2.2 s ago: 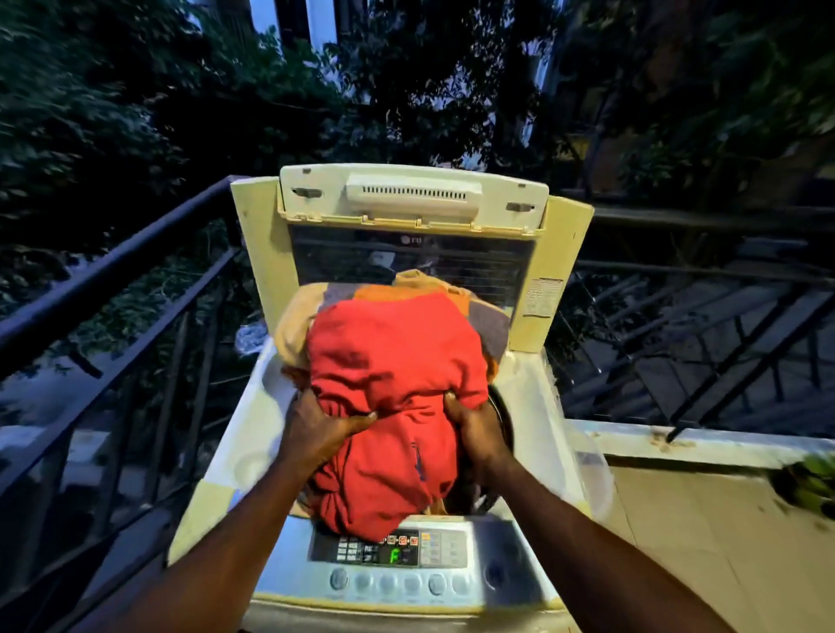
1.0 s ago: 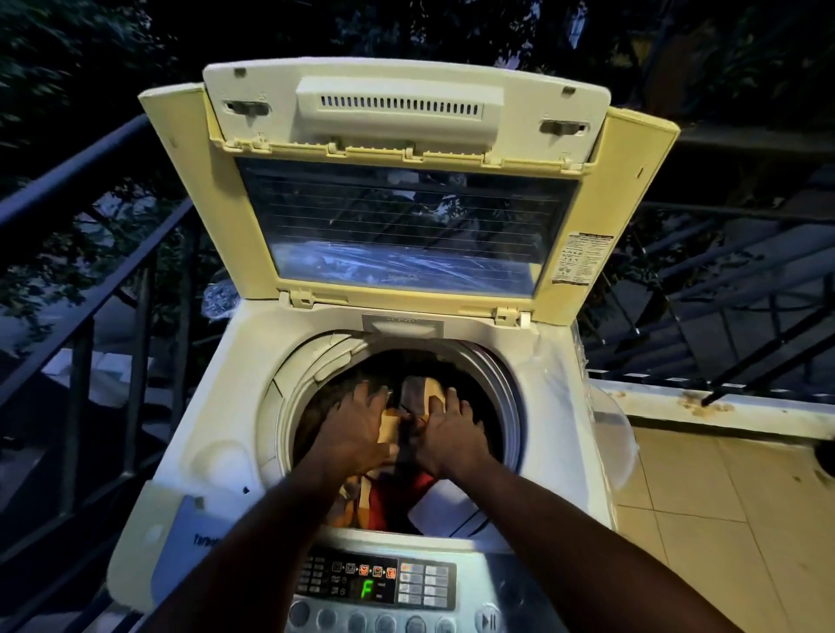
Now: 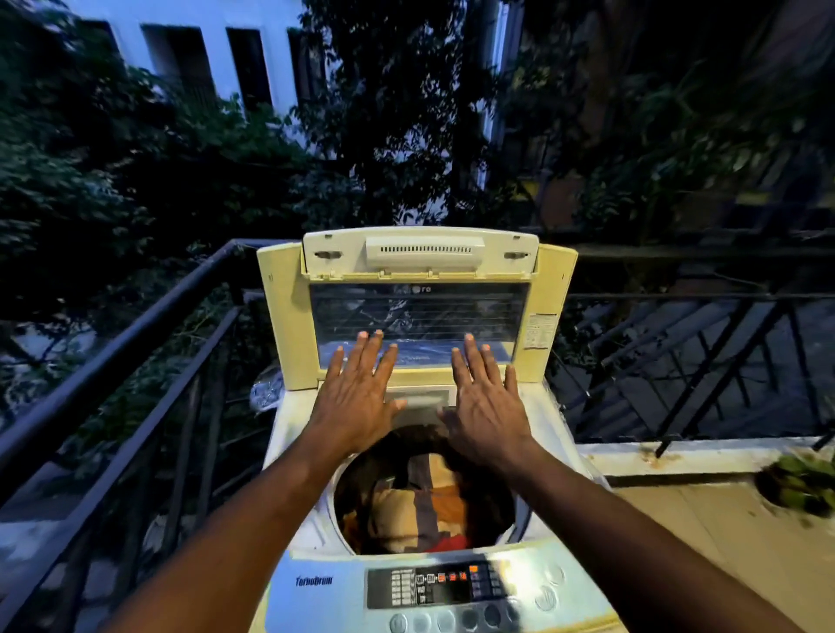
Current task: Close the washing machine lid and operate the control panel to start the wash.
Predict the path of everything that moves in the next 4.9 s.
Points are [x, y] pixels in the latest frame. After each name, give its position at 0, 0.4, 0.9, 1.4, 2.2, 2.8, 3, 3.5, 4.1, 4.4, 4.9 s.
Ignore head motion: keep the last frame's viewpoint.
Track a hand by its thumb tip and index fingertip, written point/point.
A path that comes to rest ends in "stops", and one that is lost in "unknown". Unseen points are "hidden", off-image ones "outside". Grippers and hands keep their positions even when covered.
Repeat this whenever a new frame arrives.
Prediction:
washing machine lid with window: [417, 313] [417, 313] [417, 313] [417, 313] [418, 312] [420, 328] [425, 337] [429, 377] [427, 448] [428, 457] [428, 457]
left hand: [406, 393]/[391, 338] [404, 289]/[391, 234] [407, 261]/[396, 211] [410, 265]/[399, 217] [421, 289]/[402, 229] [421, 320]/[403, 253] [417, 327]/[407, 272] [402, 421]/[412, 376] [441, 575]/[433, 519] [443, 583]/[431, 526] [448, 591]/[433, 531]
right hand: [436, 403]/[458, 344] [456, 291]/[480, 235] [450, 259]/[470, 215] [442, 269]/[467, 219] [452, 277]/[472, 230] [463, 303]/[482, 254] [477, 321]/[490, 279] [485, 421]/[488, 378] [471, 580]/[471, 512] [467, 592]/[469, 523] [463, 600]/[465, 521]

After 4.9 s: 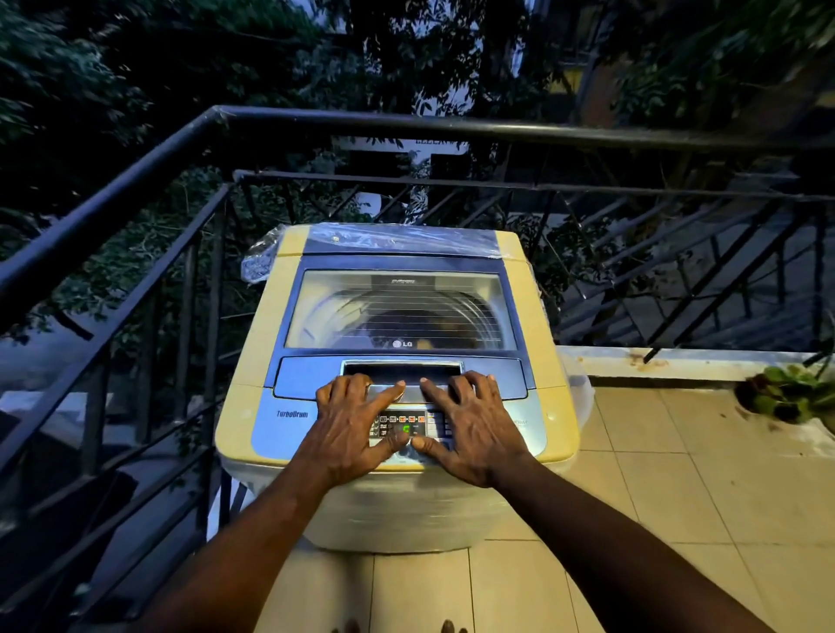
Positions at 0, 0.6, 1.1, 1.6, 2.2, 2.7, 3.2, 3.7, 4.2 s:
left hand: [404, 425]/[399, 384] [387, 466]/[363, 399] [361, 517]/[335, 449] [355, 514]/[333, 448] [358, 506]/[337, 443] [363, 512]/[337, 444] stops
right hand: [414, 432]/[428, 378] [431, 478]/[459, 402] [449, 523]/[471, 452] [446, 515]/[469, 448] [451, 511]/[469, 448] [451, 507]/[467, 448] stops

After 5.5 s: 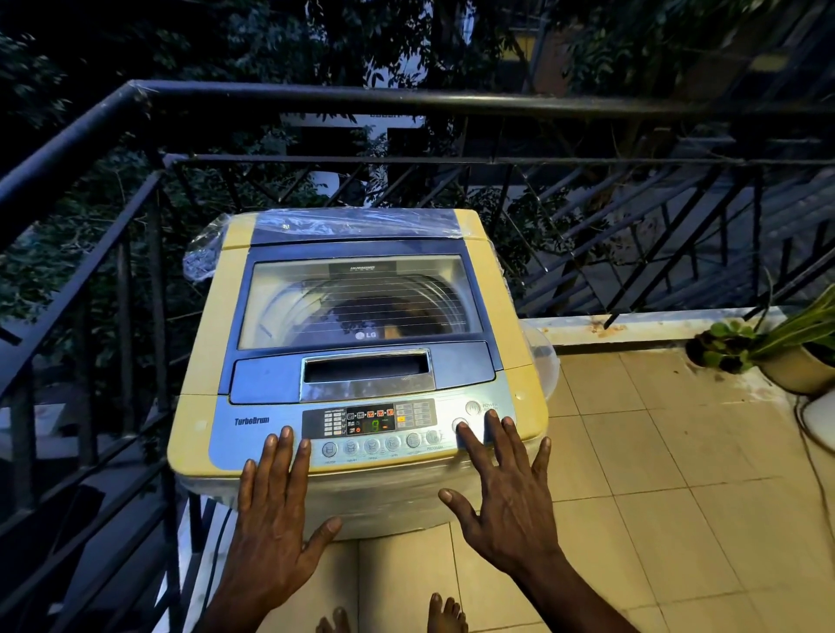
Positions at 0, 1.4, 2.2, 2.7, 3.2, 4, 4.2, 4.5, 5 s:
left hand: [338, 515]/[304, 446] [341, 516]/[303, 448] [342, 516]/[304, 448] [338, 516]/[304, 447] [338, 515]/[304, 447] [337, 513]/[303, 446] [337, 513]/[304, 445] [338, 513]/[305, 445] [341, 470]/[323, 414]
right hand: [445, 483]/[467, 424] [442, 485]/[465, 428] [440, 487]/[466, 424] [440, 492]/[467, 425] [441, 491]/[469, 427] [440, 489]/[472, 423] [441, 489]/[471, 425] [439, 487]/[467, 424] [439, 451]/[473, 403]

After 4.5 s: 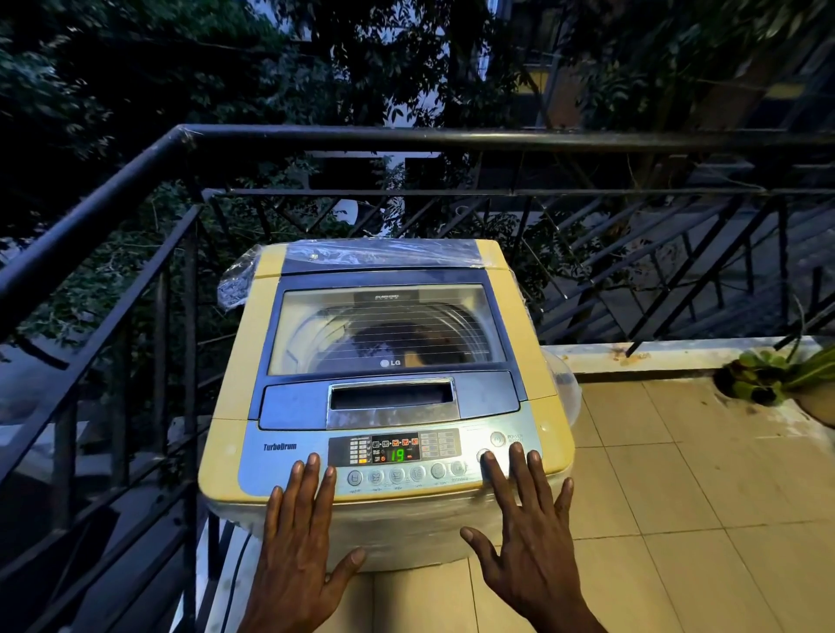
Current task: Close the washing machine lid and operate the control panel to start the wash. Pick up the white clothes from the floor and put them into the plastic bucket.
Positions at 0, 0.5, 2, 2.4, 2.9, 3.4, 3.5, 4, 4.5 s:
left hand: [362, 545]/[330, 473] [367, 501]/[349, 442] outside outside outside outside outside outside outside
right hand: [465, 521]/[492, 456] [464, 483]/[498, 434] outside outside outside outside outside outside outside

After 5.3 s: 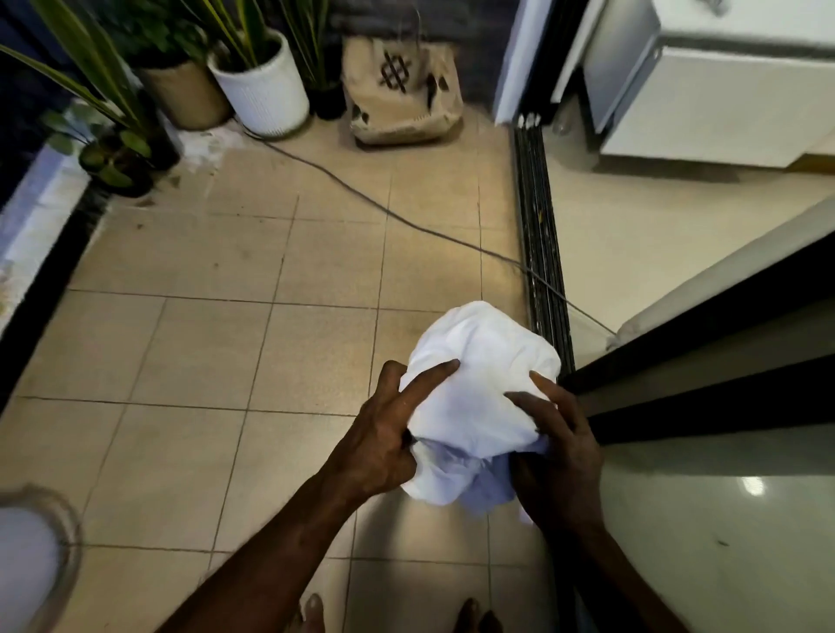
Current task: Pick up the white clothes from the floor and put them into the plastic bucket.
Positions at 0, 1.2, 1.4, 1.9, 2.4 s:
white clothes: [476, 398] outside hidden hidden outside

